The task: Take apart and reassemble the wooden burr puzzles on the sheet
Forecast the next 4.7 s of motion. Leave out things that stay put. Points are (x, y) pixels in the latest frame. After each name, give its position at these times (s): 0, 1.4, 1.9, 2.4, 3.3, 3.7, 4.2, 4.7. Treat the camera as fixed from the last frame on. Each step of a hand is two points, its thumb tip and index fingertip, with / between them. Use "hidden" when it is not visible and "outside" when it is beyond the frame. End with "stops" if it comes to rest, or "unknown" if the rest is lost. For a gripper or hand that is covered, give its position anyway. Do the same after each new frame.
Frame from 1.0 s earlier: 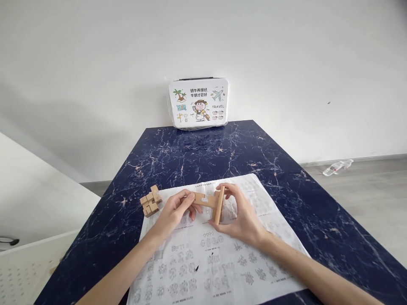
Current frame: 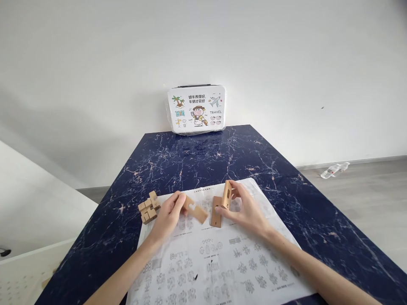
flat wooden piece with closed slot, marked 2: (226, 196) (216, 210) (212, 211) (199, 214) (179, 204) stops
flat C-notched wooden piece, marked 3: (196, 209) (193, 228) (194, 231) (182, 226) (162, 217) stops
flat C-notched wooden piece, marked 1: (216, 212) (202, 219) (202, 220) (192, 220) (171, 211) stops
left hand: (188, 194)/(185, 211) (212, 233)/(208, 221) (213, 236)/(214, 209) (211, 228)/(206, 213) (201, 229)/(203, 241) stops
right hand: (218, 208)/(226, 184) (215, 227)/(209, 197) (211, 232)/(206, 195) (211, 226)/(207, 196) (221, 214)/(209, 216) (219, 225)/(214, 235) stops

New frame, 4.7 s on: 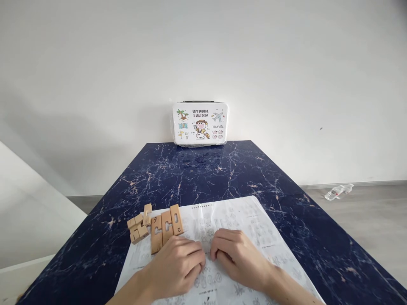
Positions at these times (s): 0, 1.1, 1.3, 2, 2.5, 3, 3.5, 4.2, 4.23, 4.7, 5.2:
notched wooden block, marked 1: (134, 230) (134, 230) (134, 230) hidden hidden hidden hidden hidden hidden hidden (212, 265)
notched wooden block, marked 2: (141, 226) (141, 226) (141, 226) (138, 224) (138, 226) (135, 225) (134, 224) (134, 221) (133, 220) (151, 215) (217, 253)
notched wooden block, marked 3: (148, 214) (148, 214) (148, 214) (147, 213) (144, 215) (142, 213) (140, 213) (139, 210) (138, 210) (160, 203) (221, 237)
left hand: (196, 255)/(198, 272) (197, 256)/(199, 272) (195, 250)/(197, 268) (151, 221)/(148, 204) (152, 223)/(150, 205) (148, 221)/(148, 203) (145, 219)/(148, 205) (143, 215)/(144, 203) (143, 214)/(143, 203) (163, 212)/(162, 198) (218, 261)/(231, 233)
right hand: (222, 250)/(214, 264) (221, 250)/(215, 265) (221, 251)/(215, 265) (222, 252)/(215, 265) (222, 252)/(216, 266) (222, 252)/(215, 266) (222, 252)/(215, 266) (223, 252)/(215, 266) (223, 252)/(215, 266) (225, 247)/(217, 260) (231, 230)/(225, 231)

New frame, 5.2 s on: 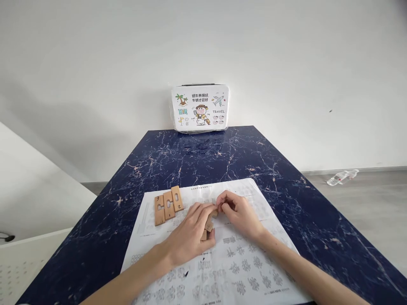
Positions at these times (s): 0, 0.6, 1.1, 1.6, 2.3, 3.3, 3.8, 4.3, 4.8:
notched wooden block, marked 1: (204, 234) (196, 228) (193, 227) (192, 220) (196, 227) (199, 239) (201, 242) (190, 243) (200, 238)
notched wooden block, marked 2: (209, 224) (202, 228) stops
notched wooden block, marked 3: (214, 213) (212, 220) (211, 221) (215, 201) (203, 222) (199, 233) (202, 230) (202, 229) (199, 226)
left hand: (212, 232)/(223, 209) (203, 249)/(203, 212) (200, 245)/(201, 210) (199, 237)/(194, 203) (205, 243)/(199, 207) (208, 253)/(205, 221) (208, 258)/(207, 228) (196, 225)/(201, 217) (211, 262)/(204, 217)
right hand: (224, 207)/(218, 208) (220, 208)/(216, 206) (220, 220)/(207, 209) (220, 204)/(220, 203) (209, 223)/(207, 220) (205, 222)/(210, 237) (207, 215)/(212, 236) (201, 238)/(207, 240) (205, 224)/(211, 237)

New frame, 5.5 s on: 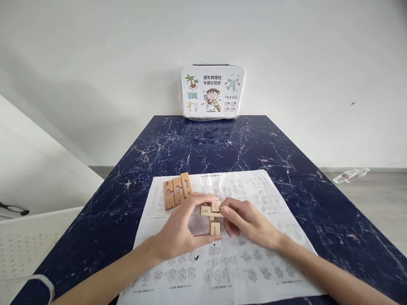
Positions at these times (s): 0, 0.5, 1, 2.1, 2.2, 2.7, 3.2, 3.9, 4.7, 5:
notched wooden block, marked 1: (215, 222) (202, 198) (212, 215) (214, 218) (213, 218) (211, 211) (202, 197) (202, 197) (211, 212) (213, 218)
notched wooden block, marked 2: (213, 213) (213, 213) (213, 213) (213, 213) (213, 213) (213, 213) (213, 213) (220, 206) (225, 215) (224, 218)
notched wooden block, marked 3: (212, 211) (202, 194) (212, 207) (213, 207) (213, 206) (211, 202) (201, 191) (201, 191) (210, 201) (213, 206)
left hand: (222, 241)/(216, 202) (211, 210)/(200, 186) (222, 231)/(212, 196) (223, 236)/(210, 203) (222, 235)/(210, 202) (219, 229)/(207, 199) (209, 205)/(196, 187) (210, 208)/(195, 188) (218, 227)/(205, 198) (219, 232)/(210, 203)
right hand: (220, 207)/(224, 222) (219, 212)/(218, 206) (219, 213)/(218, 209) (220, 211)/(218, 207) (220, 211)/(218, 207) (220, 211)/(219, 204) (215, 224)/(209, 206) (224, 217)/(223, 199) (229, 227)/(210, 204) (229, 229)/(212, 204)

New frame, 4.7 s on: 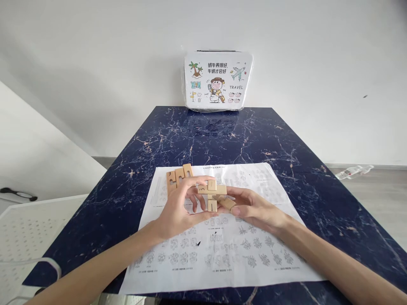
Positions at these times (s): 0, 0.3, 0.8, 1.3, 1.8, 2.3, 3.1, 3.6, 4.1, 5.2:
flat wooden piece with closed slot, marked 2: (188, 171) (188, 171) (188, 171) (188, 171) (188, 171) (188, 171) (191, 177) (196, 180) (198, 181) (212, 201)
flat C-notched wooden piece, marked 1: (180, 175) (180, 175) (180, 175) (180, 175) (180, 175) (180, 175) (186, 184) (189, 186) (191, 188) (203, 205)
notched wooden block, marked 1: (212, 200) (215, 206) (214, 208) (220, 205) (217, 209) (227, 184) (263, 165) stops
notched wooden block, marked 2: (226, 203) (226, 207) (226, 207) (219, 219) (220, 207) (225, 183) (263, 164) stops
notched wooden block, marked 3: (212, 190) (215, 195) (214, 196) (219, 207) (213, 203) (226, 182) (263, 165) stops
left hand: (219, 215)/(207, 187) (220, 220)/(212, 192) (217, 222)/(212, 197) (222, 232)/(220, 207) (222, 227)/(214, 198) (218, 213)/(209, 184) (200, 188)/(193, 168) (203, 192)/(196, 170) (204, 193)/(197, 171) (215, 221)/(215, 185)
right hand: (231, 214)/(211, 193) (230, 217)/(213, 193) (226, 215)/(215, 193) (223, 227)/(215, 198) (224, 204)/(221, 210) (235, 182)/(227, 194) (243, 171)/(244, 177) (240, 176)/(239, 178) (238, 176)/(238, 179) (230, 186)/(230, 188)

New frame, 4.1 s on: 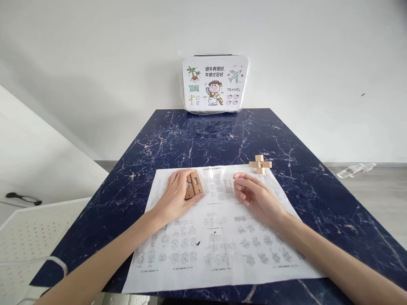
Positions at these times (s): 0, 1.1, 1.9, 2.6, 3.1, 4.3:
flat wooden piece with closed slot, marked 2: (197, 182) (210, 201) (210, 203) (212, 204) (213, 201) (217, 196)
flat C-notched wooden piece, marked 3: hidden hidden (188, 200) (186, 188) (188, 179) (204, 194)
flat C-notched wooden piece, marked 1: (189, 189) (200, 205) (196, 205) stops
left hand: (203, 194)/(197, 173) (215, 221)/(214, 186) (198, 225)/(205, 182) (191, 209)/(195, 176) (194, 192)/(195, 165) (200, 188)/(207, 192)
right hand: (235, 177)/(235, 180) (228, 187)/(228, 189) (212, 221)/(208, 189) (215, 218)/(211, 190) (216, 216)/(215, 188) (219, 218)/(220, 185)

